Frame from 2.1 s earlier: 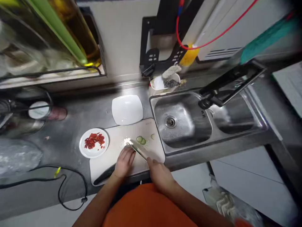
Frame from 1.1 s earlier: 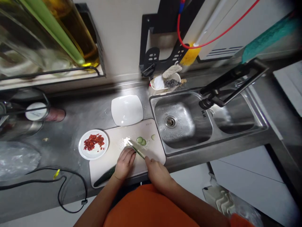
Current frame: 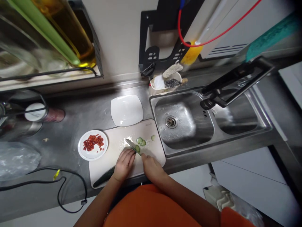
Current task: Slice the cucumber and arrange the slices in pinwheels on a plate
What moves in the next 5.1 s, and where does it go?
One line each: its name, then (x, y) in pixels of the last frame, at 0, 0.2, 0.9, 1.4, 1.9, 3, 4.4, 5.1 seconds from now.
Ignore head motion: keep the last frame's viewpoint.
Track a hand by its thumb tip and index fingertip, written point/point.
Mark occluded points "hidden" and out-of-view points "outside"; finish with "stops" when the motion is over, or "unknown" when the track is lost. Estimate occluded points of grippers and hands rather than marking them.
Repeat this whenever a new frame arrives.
kitchen knife: (135, 148) (139, 147) (140, 153) (140, 154) (139, 152) (143, 147) (141, 156) (138, 154)
right hand: (148, 160)/(142, 156) (150, 158)/(146, 155) (155, 170)/(149, 167) (155, 169)/(148, 168) (152, 166)/(147, 165) (153, 160)/(148, 156) (155, 171)/(148, 169) (151, 166)/(146, 165)

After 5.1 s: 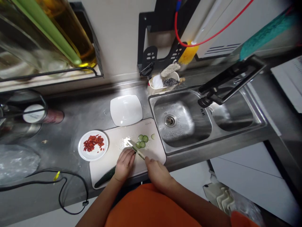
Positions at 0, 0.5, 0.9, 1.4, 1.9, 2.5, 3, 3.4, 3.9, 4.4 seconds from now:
kitchen knife: (139, 153) (136, 149) (137, 148) (140, 151) (146, 155) (160, 151) (161, 149) (160, 148) (159, 150) (147, 154)
long dark green cucumber: (112, 172) (112, 172) (109, 176) (102, 181) (96, 180) (94, 184) (94, 184) (94, 184) (94, 184) (91, 188)
left hand: (133, 156)/(136, 152) (133, 156)/(136, 151) (131, 161)/(130, 151) (110, 176)/(107, 166) (104, 176)/(98, 166) (139, 147)/(137, 139) (140, 139)/(141, 137) (140, 140)/(140, 138) (138, 132)/(141, 130) (111, 161)/(102, 156)
right hand: (152, 164)/(147, 163) (149, 160)/(143, 160) (150, 160)/(144, 155) (152, 159)/(150, 157) (157, 161)/(154, 158) (172, 163)/(168, 160) (170, 158)/(167, 157) (169, 157)/(166, 155) (169, 159)/(167, 159) (158, 162)/(158, 162)

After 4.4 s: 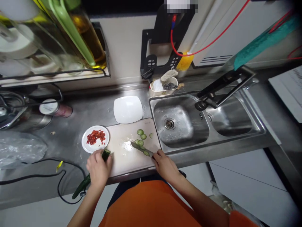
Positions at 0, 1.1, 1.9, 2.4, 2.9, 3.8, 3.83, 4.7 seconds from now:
kitchen knife: (144, 151) (140, 146) (139, 149) (139, 149) (139, 148) stops
long dark green cucumber: (90, 177) (112, 168) (109, 169) (109, 168) (110, 167) stops
left hand: (110, 154)/(102, 150) (133, 151)/(134, 145) stops
right hand: (154, 159)/(154, 159) (152, 158)/(148, 155) (154, 161)/(147, 159) (154, 161)/(148, 159) (153, 160)/(148, 158) (154, 159)/(148, 158) stops

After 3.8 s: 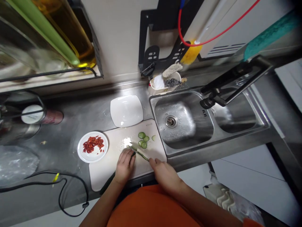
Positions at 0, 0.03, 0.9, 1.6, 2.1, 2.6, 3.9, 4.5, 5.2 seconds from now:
kitchen knife: (142, 154) (142, 154) (140, 152) (138, 149) (137, 149) (138, 151) (159, 151) (147, 159) (145, 154)
long dark green cucumber: (111, 178) (111, 178) (111, 178) (111, 178) (111, 179) (90, 188) (86, 187) stops
left hand: (133, 156)/(135, 151) (133, 156)/(135, 151) (133, 156)/(135, 151) (134, 156)/(135, 150) (134, 156)/(135, 149) (105, 172)/(103, 162) (148, 153)/(150, 150) (126, 147)/(126, 145) (126, 150)/(130, 143)
right hand: (158, 166)/(151, 164) (158, 166)/(151, 164) (156, 163)/(150, 162) (152, 159)/(146, 158) (151, 158)/(144, 156) (153, 159)/(147, 157) (167, 159)/(162, 156) (162, 169)/(157, 166) (155, 163)/(150, 159)

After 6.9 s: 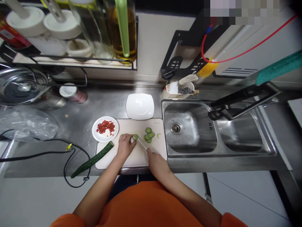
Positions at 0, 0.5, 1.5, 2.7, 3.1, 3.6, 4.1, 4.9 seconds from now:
kitchen knife: (143, 146) (143, 146) (149, 152) (148, 147) (142, 148) (141, 148) (146, 153) (146, 153)
round cucumber slice: (135, 137) (136, 137) (124, 130) (124, 130) (124, 130) (124, 130) (124, 130) hidden
round cucumber slice: hidden hidden hidden (135, 140) (135, 139) (135, 139) (135, 140) (125, 130)
left hand: (134, 140)/(134, 135) (134, 140)/(134, 136) (143, 133)/(142, 133) (132, 143)/(133, 137) (132, 143)/(134, 137) (132, 143)/(134, 137) (133, 141)/(133, 138) (126, 129)/(127, 126)
right hand: (154, 157)/(148, 153) (153, 158)/(147, 153) (161, 166)/(154, 159) (160, 162)/(153, 155) (151, 159)/(147, 155) (151, 159)/(146, 155) (158, 168)/(152, 159) (160, 168)/(152, 159)

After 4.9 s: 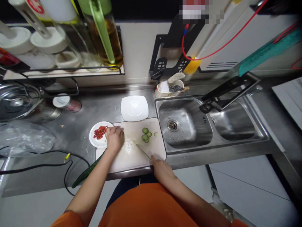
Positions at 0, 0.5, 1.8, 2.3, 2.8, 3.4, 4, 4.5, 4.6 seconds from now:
kitchen knife: (145, 153) (147, 153) (141, 148) (141, 148) (141, 149) (147, 155) stops
round cucumber slice: hidden (143, 129) (134, 140) (134, 141) (134, 141) (135, 142) (122, 133) stops
left hand: (122, 131)/(124, 129) (144, 131)/(144, 129) (133, 143)/(132, 139) (133, 143)/(132, 139) (133, 143)/(132, 139) (134, 142)/(132, 143) (119, 132)/(121, 130) (144, 137)/(144, 135) (143, 137)/(144, 136)
right hand: (159, 165)/(152, 158) (159, 165)/(152, 159) (153, 158)/(148, 154) (152, 158)/(147, 154) (151, 157)/(147, 154) (161, 168)/(154, 161) stops

